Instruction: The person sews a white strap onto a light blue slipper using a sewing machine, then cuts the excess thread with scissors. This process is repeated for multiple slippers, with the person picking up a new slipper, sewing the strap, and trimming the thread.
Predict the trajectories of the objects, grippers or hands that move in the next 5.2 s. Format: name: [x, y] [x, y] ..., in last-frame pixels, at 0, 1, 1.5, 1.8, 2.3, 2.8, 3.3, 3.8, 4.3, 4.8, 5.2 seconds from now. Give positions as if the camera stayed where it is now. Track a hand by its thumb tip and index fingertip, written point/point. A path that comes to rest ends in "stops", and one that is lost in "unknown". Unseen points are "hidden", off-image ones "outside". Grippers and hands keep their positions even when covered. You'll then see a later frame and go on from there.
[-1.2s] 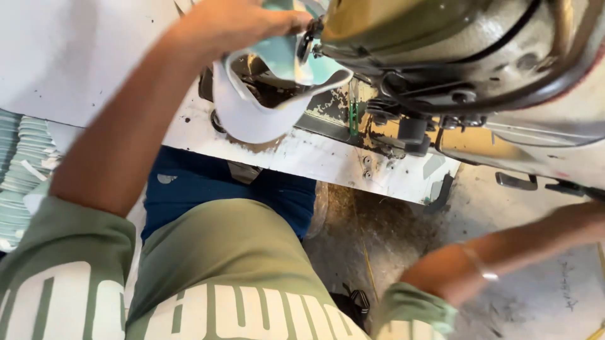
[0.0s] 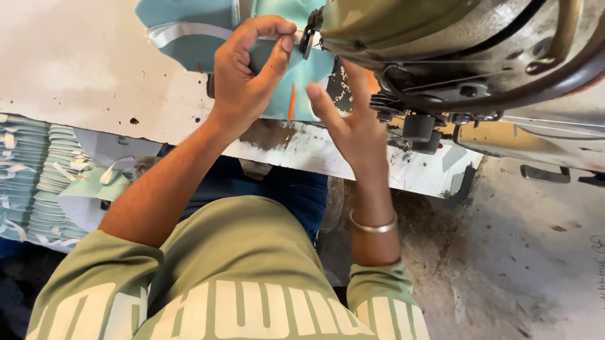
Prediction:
light blue slipper upper with white strap: [298, 66] [283, 70] [286, 53] [286, 53] [286, 53] [286, 53] [306, 58] [303, 44] [301, 35] [356, 6] [356, 6]
light blue slipper upper with white strap: [186, 34] [186, 34] [192, 62] [196, 56] [186, 62] hidden hidden hidden hidden hidden hidden
dark metal scissors: hidden hidden hidden [261, 131] [283, 129] [267, 105] [261, 115] stops
left hand: [288, 44]/[291, 32] [254, 91]/[257, 59] [197, 106]/[131, 84] [167, 91]/[110, 50] [176, 120]/[172, 86] [224, 48]/outside [267, 77]/[285, 55] [255, 50]/[281, 33] [256, 39]/[276, 19] [200, 206]/[203, 198] [127, 224]/[119, 219]
right hand: [311, 91]/[339, 60] [327, 91]/[341, 67] [217, 123]/[228, 105] [255, 156]/[266, 145] [274, 174]/[274, 173] [278, 135]/[287, 119] [327, 126]/[381, 101] [319, 101]/[326, 68] [328, 89]/[334, 58] [234, 159]/[236, 154] [158, 183]/[150, 162]

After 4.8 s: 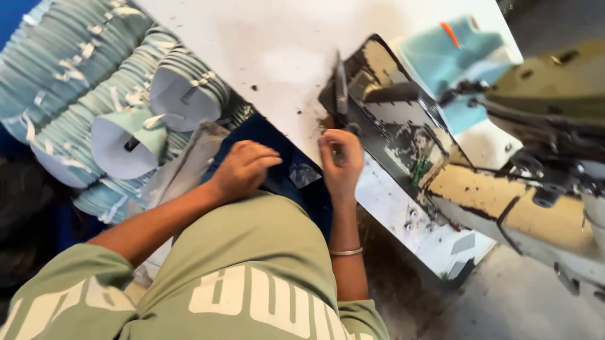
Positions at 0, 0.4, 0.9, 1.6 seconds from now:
light blue slipper upper with loose strap: [129, 144] [129, 144] [147, 139] [97, 128]
left hand: [264, 165]/[276, 159] [149, 150]/[144, 142] [141, 150]/[112, 142] [123, 116]/[128, 111]
right hand: [321, 140]/[327, 136] [234, 127]/[241, 106] [227, 64]/[230, 58] [202, 49]/[210, 43]

